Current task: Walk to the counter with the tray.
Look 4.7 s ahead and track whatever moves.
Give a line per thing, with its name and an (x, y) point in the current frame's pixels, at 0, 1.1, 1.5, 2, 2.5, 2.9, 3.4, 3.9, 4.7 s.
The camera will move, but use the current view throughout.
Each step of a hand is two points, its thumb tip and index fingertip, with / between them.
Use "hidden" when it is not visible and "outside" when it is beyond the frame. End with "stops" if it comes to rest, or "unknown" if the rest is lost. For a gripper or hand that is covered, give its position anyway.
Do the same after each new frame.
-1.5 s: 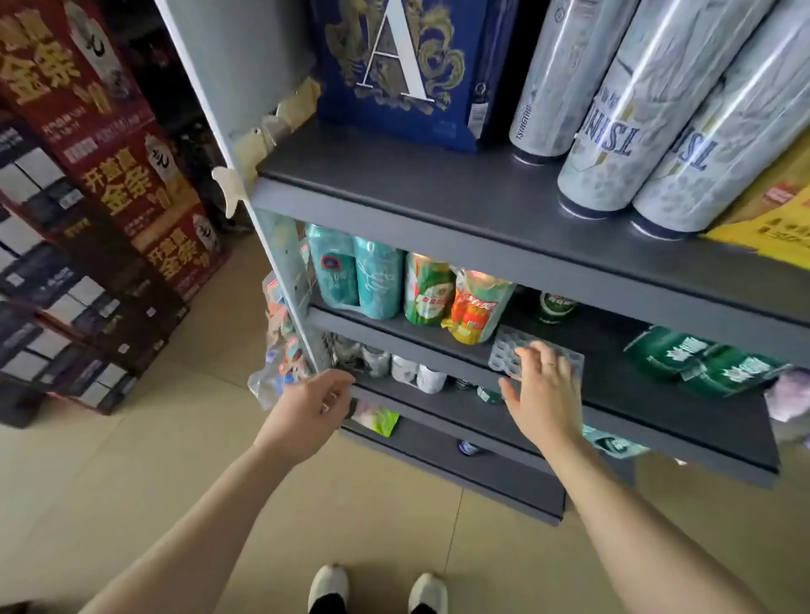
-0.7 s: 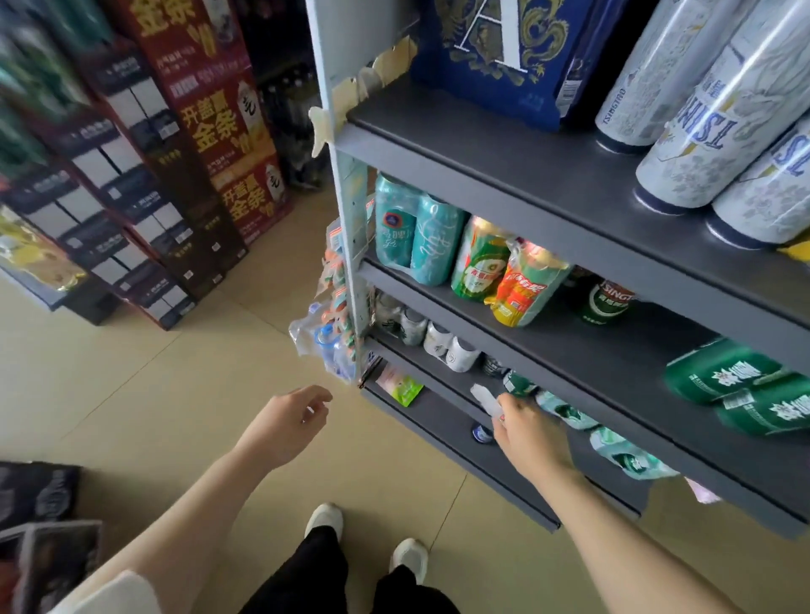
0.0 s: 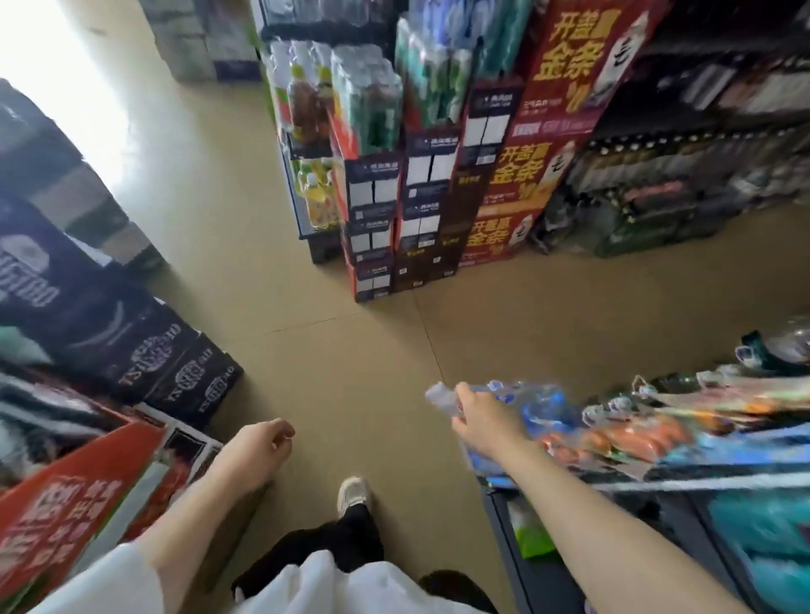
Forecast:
clear plastic lighter tray: (445, 400) (191, 59) (172, 35) outside outside outside outside outside outside
left hand: (287, 437)/(294, 429) (129, 137)/(130, 140) (65, 38)/(68, 44) outside/(23, 1) outside outside outside outside outside
right hand: (464, 412)/(464, 407) (199, 76)/(203, 62) (177, 42)/(179, 40) outside outside outside outside outside outside

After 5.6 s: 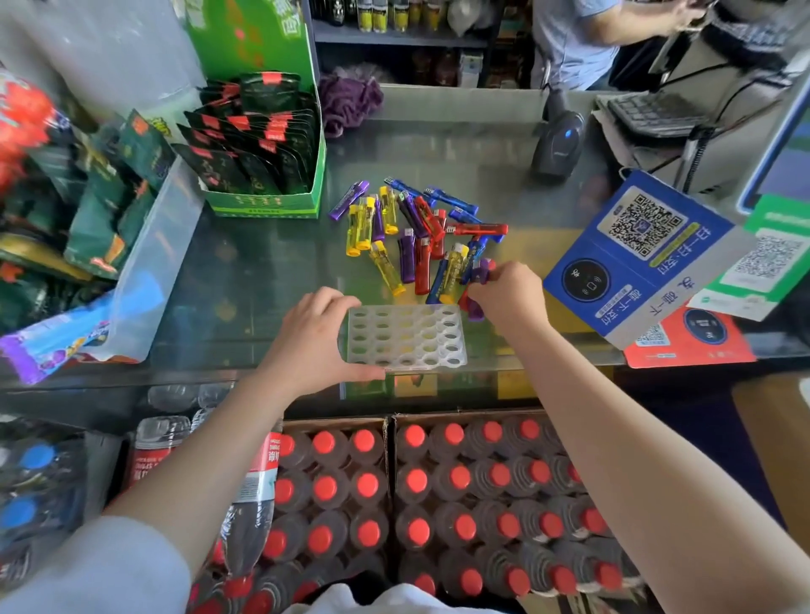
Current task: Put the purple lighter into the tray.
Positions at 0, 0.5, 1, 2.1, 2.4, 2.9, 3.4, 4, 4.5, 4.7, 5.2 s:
clear plastic lighter tray: (406, 338) (392, 340) (389, 340) (362, 326) (355, 328) (358, 326) (356, 326) (356, 328) (333, 308) (336, 308) (342, 312)
purple lighter: (480, 285) (389, 284) (354, 292) (310, 279) stops
purple lighter: (408, 256) (408, 256) (408, 256) (389, 234) (348, 290) (323, 290) (324, 293) (321, 302) (309, 292) stops
purple lighter: (377, 219) (377, 219) (377, 219) (377, 219) (377, 219) (377, 219) (377, 219) (377, 219) (377, 219) (371, 203) (357, 203)
left hand: (387, 371)/(362, 297) (368, 376)/(353, 295) (369, 372)/(354, 295) (326, 366)/(307, 305) (327, 366)/(310, 305) (322, 364)/(307, 305) (317, 362)/(310, 303) (321, 366)/(308, 303) (291, 339)/(287, 287) (295, 340)/(288, 289) (302, 345)/(293, 292)
right hand: (474, 289)/(477, 295) (385, 291)/(388, 281) (353, 299)/(359, 287) (376, 263)/(381, 256) (326, 308)/(325, 303) (302, 308)/(324, 279) (303, 306)/(320, 301) (300, 328)/(321, 306) (388, 217)/(379, 213) (368, 218)/(376, 226) (368, 224)/(373, 228)

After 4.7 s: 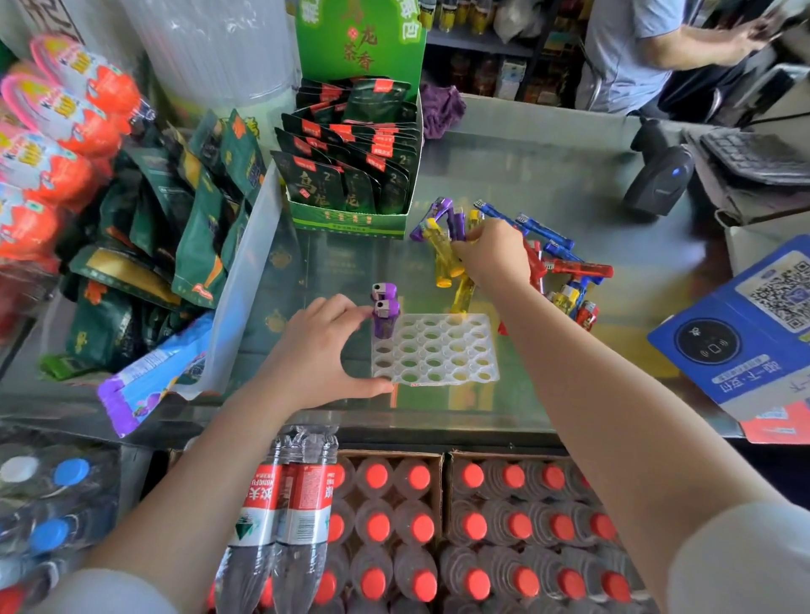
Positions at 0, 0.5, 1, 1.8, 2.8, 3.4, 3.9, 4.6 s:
clear plastic lighter tray: (434, 349) (440, 354) (451, 378) (447, 382) (463, 379) (451, 361) (456, 357) (450, 377)
purple lighter: (458, 228) (447, 228) (461, 326) (469, 355) (419, 371) (417, 350) stops
purple lighter: (506, 246) (506, 246) (506, 246) (506, 246) (506, 246) (503, 243) (480, 250) (448, 336)
left hand: (393, 385)/(375, 320) (400, 391)/(381, 325) (429, 416)/(399, 342) (429, 418)/(398, 347) (423, 416)/(400, 350) (413, 395)/(388, 337) (419, 390)/(392, 333) (425, 412)/(399, 346)
right hand: (458, 245)/(464, 255) (463, 253)/(464, 258) (488, 345)/(465, 329) (466, 364)/(469, 362) (417, 370)/(424, 358) (533, 261)/(523, 249) (502, 267)/(496, 265) (434, 371)/(449, 364)

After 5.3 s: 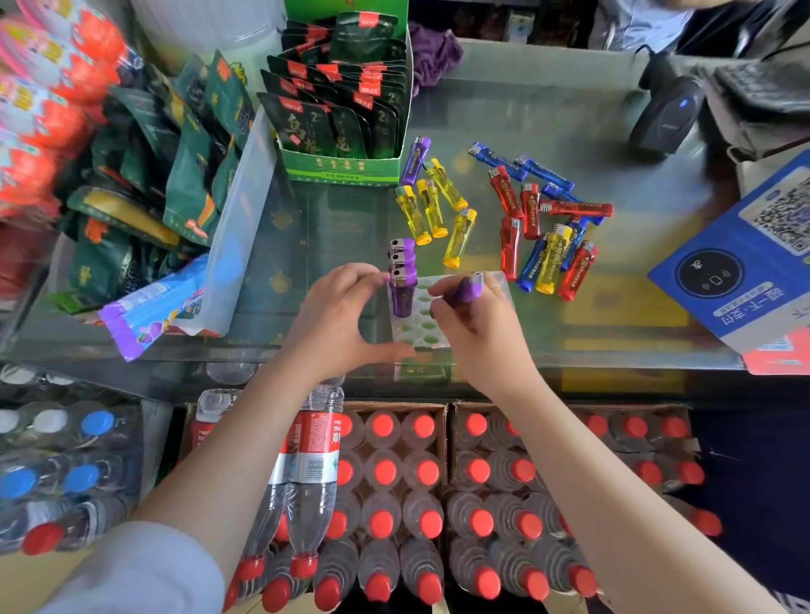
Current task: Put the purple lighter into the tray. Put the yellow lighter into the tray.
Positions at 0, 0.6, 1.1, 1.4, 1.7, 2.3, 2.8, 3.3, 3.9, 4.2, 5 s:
clear plastic lighter tray: (445, 313) (456, 310) (457, 306) (449, 304) (443, 294) (419, 280) (442, 300) (455, 296) (454, 297) (451, 300) (452, 304)
purple lighter: (463, 291) (407, 306) (407, 308) (396, 285) stops
purple lighter: (415, 162) (415, 162) (415, 162) (415, 162) (415, 162) (415, 151) (452, 239) (401, 307) (405, 314) (396, 315) (396, 315)
left hand: (418, 346)/(392, 283) (417, 352)/(394, 278) (415, 346)/(393, 279) (416, 340)/(389, 276) (404, 328)/(382, 267) (385, 315)/(370, 252) (411, 336)/(390, 268) (415, 337)/(390, 270) (414, 337)/(396, 272) stops
right hand: (437, 300)/(430, 303) (410, 318)/(408, 303) (409, 321)/(415, 304) (460, 264)/(453, 258) (440, 189)/(423, 197) (428, 169)/(430, 157) (443, 261)/(447, 257) (407, 326)/(409, 318) (420, 327)/(419, 313) (476, 222)/(466, 208) (439, 230)/(448, 231)

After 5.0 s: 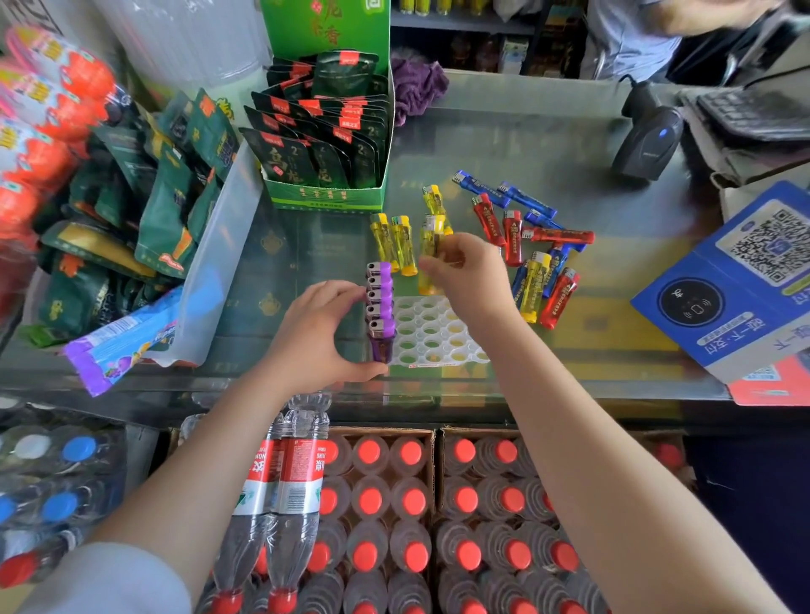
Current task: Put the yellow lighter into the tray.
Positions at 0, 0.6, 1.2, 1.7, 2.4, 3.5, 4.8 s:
clear plastic lighter tray: (432, 332) (427, 339) (427, 329) (412, 334) (421, 340) (416, 335) (425, 332)
yellow lighter: (430, 254) (402, 285) (389, 275) stops
yellow lighter: (405, 244) (405, 244) (405, 244) (395, 243) (412, 297) (400, 285) (400, 285)
yellow lighter: (385, 241) (385, 241) (385, 241) (385, 241) (385, 241) (385, 241) (425, 309)
left hand: (388, 363)/(376, 293) (392, 375)/(374, 287) (390, 368)/(372, 296) (374, 377)/(361, 303) (389, 379)/(367, 307) (377, 374)/(359, 308) (395, 363)/(375, 296)
right hand: (418, 258)/(427, 259) (398, 299)/(414, 294) (451, 257)/(433, 245) (408, 252)/(410, 259) (406, 312)/(416, 308) (443, 280)/(426, 268) (407, 321)/(419, 316)

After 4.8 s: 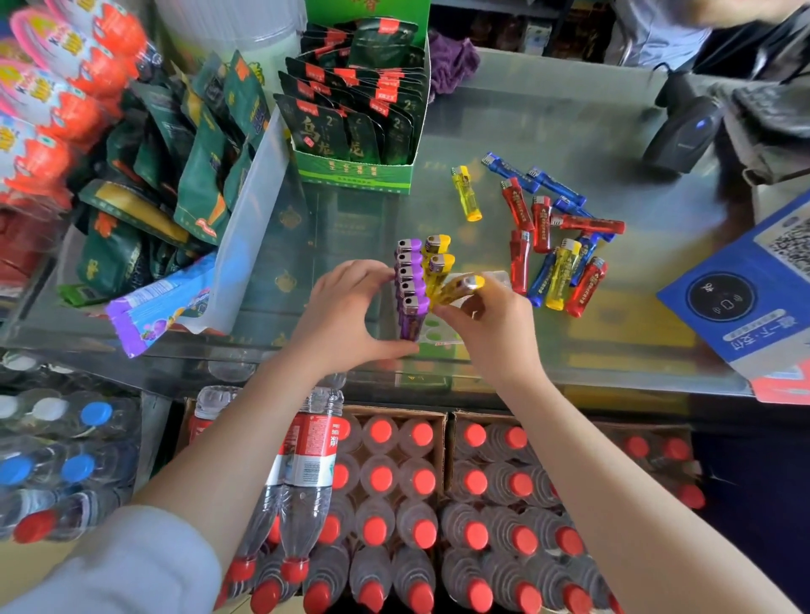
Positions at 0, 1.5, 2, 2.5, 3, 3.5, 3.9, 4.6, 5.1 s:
yellow lighter: (454, 291) (440, 275) stops
yellow lighter: (562, 273) (534, 256) (459, 299) (446, 302) (449, 295) stops
yellow lighter: (466, 194) (466, 194) (466, 194) (466, 194) (466, 194) (452, 188) (497, 231) (453, 314) (440, 311)
right hand: (435, 302)/(447, 298) (528, 274)/(539, 263) (433, 313)/(456, 309) (427, 314)/(447, 308) (495, 255)/(480, 249) (480, 205)/(476, 201) (481, 254)/(497, 246) (430, 324)/(460, 323) (423, 327)/(450, 323)

